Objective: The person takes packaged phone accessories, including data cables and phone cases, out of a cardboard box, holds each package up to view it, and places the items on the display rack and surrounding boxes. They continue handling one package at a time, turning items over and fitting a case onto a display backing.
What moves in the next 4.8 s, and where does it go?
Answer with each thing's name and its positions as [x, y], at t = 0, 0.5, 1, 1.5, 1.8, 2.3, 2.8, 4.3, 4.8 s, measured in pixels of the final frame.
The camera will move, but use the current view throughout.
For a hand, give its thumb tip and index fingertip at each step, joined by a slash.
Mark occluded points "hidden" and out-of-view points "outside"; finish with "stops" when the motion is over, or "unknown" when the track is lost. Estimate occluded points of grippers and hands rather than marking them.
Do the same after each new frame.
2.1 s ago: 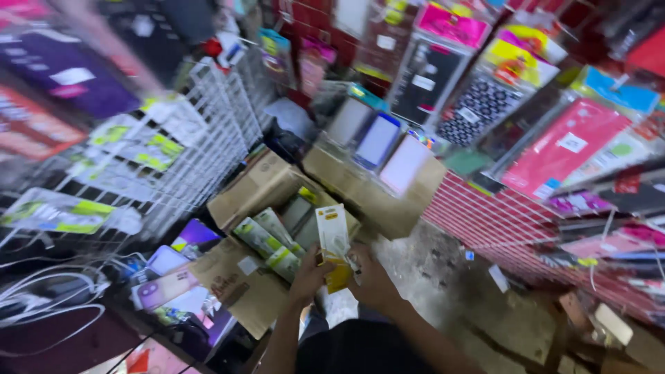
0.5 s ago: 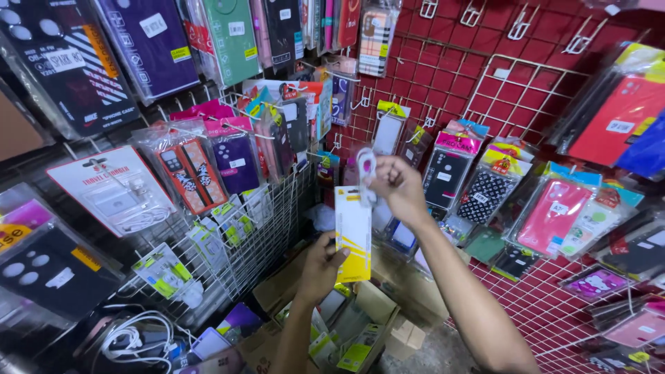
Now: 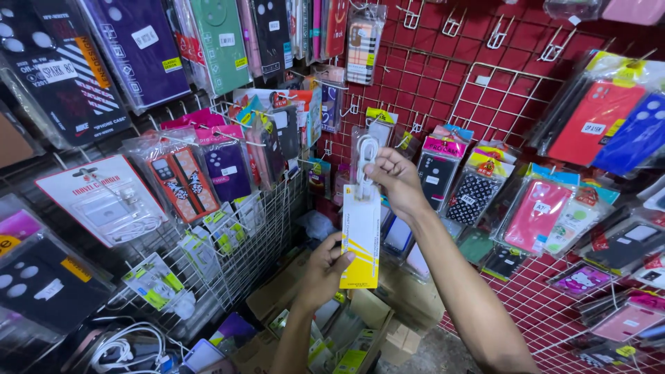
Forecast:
white and yellow cable package card: [361, 238] [358, 233] [355, 236] [359, 245] [356, 247] [357, 253] [359, 283] [349, 317] [316, 310]
coiled white cable in clear blister: [366, 162] [362, 174] [356, 196] [358, 208] [358, 216] [359, 228] [361, 273] [349, 318] [319, 313]
left hand: [353, 254]/[353, 236] [351, 248]/[350, 231] [350, 251]/[348, 232] [352, 259]/[352, 242] [351, 261]/[350, 245] [351, 267]/[351, 253] [353, 298]/[353, 286] [347, 333]/[349, 329] [310, 323]/[312, 321]
right hand: [368, 168]/[369, 156] [362, 179]/[365, 166] [354, 203]/[359, 187] [353, 215]/[353, 177] [350, 226]/[350, 193] [353, 236]/[352, 205] [356, 267]/[356, 240] [360, 314]/[348, 303] [326, 308]/[318, 296]

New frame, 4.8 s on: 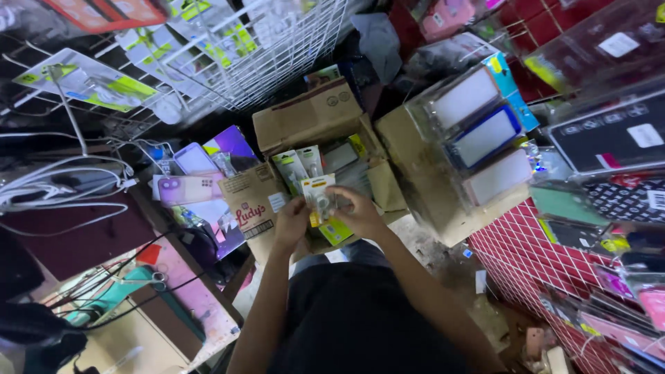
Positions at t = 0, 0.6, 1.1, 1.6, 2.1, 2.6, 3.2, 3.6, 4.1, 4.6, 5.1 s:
white and yellow cable package card: [321, 201] [315, 220] [318, 218] [320, 217] [323, 215] [316, 212] [322, 219] [325, 223] [321, 221] stops
green and white cable package: [337, 229] [344, 219] [350, 211] [345, 214] [354, 216] stops
left hand: [310, 205]/[312, 203] [299, 201]/[293, 184] [318, 224]/[323, 210] [319, 222]/[320, 194] [313, 216]/[322, 193] [305, 206]/[316, 196] [317, 226]/[326, 212] [317, 222]/[322, 201] [320, 231]/[324, 198] [425, 219]/[426, 209] [456, 204]/[447, 198]
right hand: [332, 212]/[329, 191] [320, 240]/[318, 220] [341, 232]/[343, 218] [351, 209]/[358, 176] [322, 232]/[315, 223] [308, 249]/[298, 238] [320, 260]/[314, 251] [331, 246]/[328, 239] [347, 245]/[348, 232] [456, 231]/[451, 229] [483, 211]/[485, 203]

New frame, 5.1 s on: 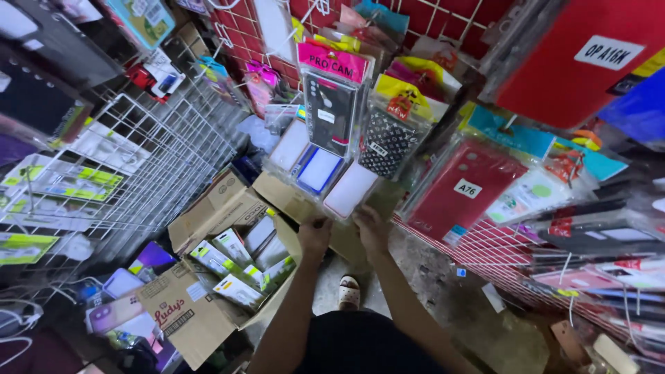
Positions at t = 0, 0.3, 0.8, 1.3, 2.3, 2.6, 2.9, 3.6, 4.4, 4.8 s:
pink cartoon phone case: [350, 189] [352, 190] [352, 212] [304, 241] [203, 251] [210, 252] [206, 250] [216, 227] [208, 235] [211, 236]
clear sleeve with silver header: [352, 185] [354, 186] [353, 204] [302, 232] [194, 243] [201, 243] [210, 238] [158, 234] [172, 232] [175, 225]
left hand: [331, 219]/[325, 218] [331, 223]/[332, 219] [318, 244]/[324, 253] [292, 249]/[299, 235] [206, 259]/[214, 249] [218, 261]/[227, 243] [218, 259]/[228, 242] [163, 255]/[174, 239] [184, 257]/[186, 244] [182, 248]/[185, 238]
right hand: [357, 214]/[359, 206] [358, 207]/[359, 210] [362, 231]/[363, 225] [320, 258]/[329, 234] [212, 286]/[213, 254] [208, 289]/[217, 255] [220, 282]/[227, 249] [254, 237]/[227, 227] [247, 243]/[218, 234] [253, 243]/[221, 235]

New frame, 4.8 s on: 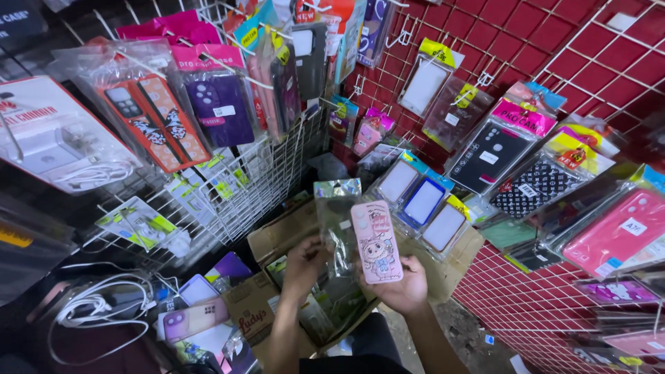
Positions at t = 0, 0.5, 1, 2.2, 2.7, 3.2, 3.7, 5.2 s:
pink cartoon phone case: [376, 242] [384, 247] [370, 293] [374, 294] [364, 280] [356, 273] [346, 265] [347, 277]
clear sleeve with silver header: [341, 226] [338, 218] [330, 218] [332, 237] [317, 232] [326, 240] [329, 244] [342, 269]
left hand: [331, 250]/[330, 242] [337, 254]/[338, 245] [330, 248]/[329, 246] [340, 290]/[341, 271] [347, 289]/[344, 263] [361, 300]/[354, 274] [349, 299]/[338, 262] [350, 329]/[348, 292]
right hand: [405, 256]/[371, 244] [409, 267]/[382, 251] [390, 327]/[378, 295] [393, 322]/[380, 299] [373, 314]/[374, 294] [363, 313]/[367, 288] [369, 303]/[370, 282] [372, 316]/[373, 289]

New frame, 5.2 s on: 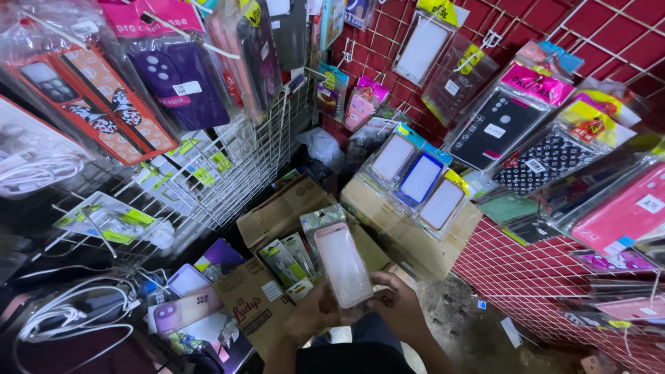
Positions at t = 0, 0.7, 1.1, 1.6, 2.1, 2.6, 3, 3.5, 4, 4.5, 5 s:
pink cartoon phone case: [343, 265] [353, 277] [366, 274] [388, 269] [389, 279] [357, 258] [353, 261] [350, 258] [343, 259] [346, 261] [339, 264]
clear sleeve with silver header: [338, 257] [347, 267] [360, 264] [381, 261] [383, 271] [351, 250] [346, 250] [343, 248] [340, 249] [343, 251] [334, 257]
left hand: [348, 320]/[345, 280] [350, 294]/[350, 283] [365, 291]/[361, 277] [389, 289]/[385, 277] [392, 297]/[387, 284] [355, 272]/[353, 258] [350, 283]/[348, 272] [349, 287]/[345, 272] [343, 293]/[342, 283] [343, 291]/[349, 282] [346, 296]/[343, 292]
right hand: [370, 303]/[370, 276] [384, 311]/[383, 303] [398, 310]/[401, 295] [426, 297]/[425, 291] [430, 302]/[429, 296] [396, 302]/[398, 284] [382, 298]/[386, 292] [375, 291]/[380, 287] [360, 289]/[367, 291] [367, 287]/[370, 275] [360, 282]/[361, 265]

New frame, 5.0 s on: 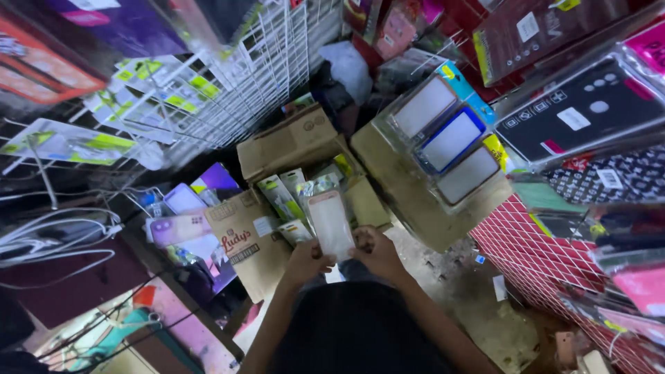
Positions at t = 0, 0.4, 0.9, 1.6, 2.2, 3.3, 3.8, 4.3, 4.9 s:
pink cartoon phone case: [332, 225] [336, 240] [338, 218] [334, 183] [334, 183] [334, 183] [334, 183] [334, 183] hidden
clear sleeve with silver header: [329, 217] [333, 233] [338, 214] [337, 181] [337, 181] [337, 181] [337, 181] [337, 181] hidden
brown-edged case with yellow-header sleeve: [469, 175] [469, 175] [469, 175] [469, 175] [469, 175] [469, 175] [488, 220] [429, 232] [362, 163]
left hand: [333, 260]/[332, 253] [334, 265]/[336, 265] [317, 238]/[322, 234] [303, 225]/[301, 213] [342, 203]/[345, 198] [439, 214]/[437, 216] [430, 240]/[431, 242] [399, 240]/[406, 234] [342, 189]/[346, 165]
right hand: [350, 252]/[355, 233] [356, 259]/[354, 248] [349, 240]/[351, 234] [328, 234]/[329, 228] [428, 246]/[429, 237] [465, 213]/[459, 213] [476, 239]/[476, 229] [433, 250]/[449, 225] [354, 209]/[378, 170]

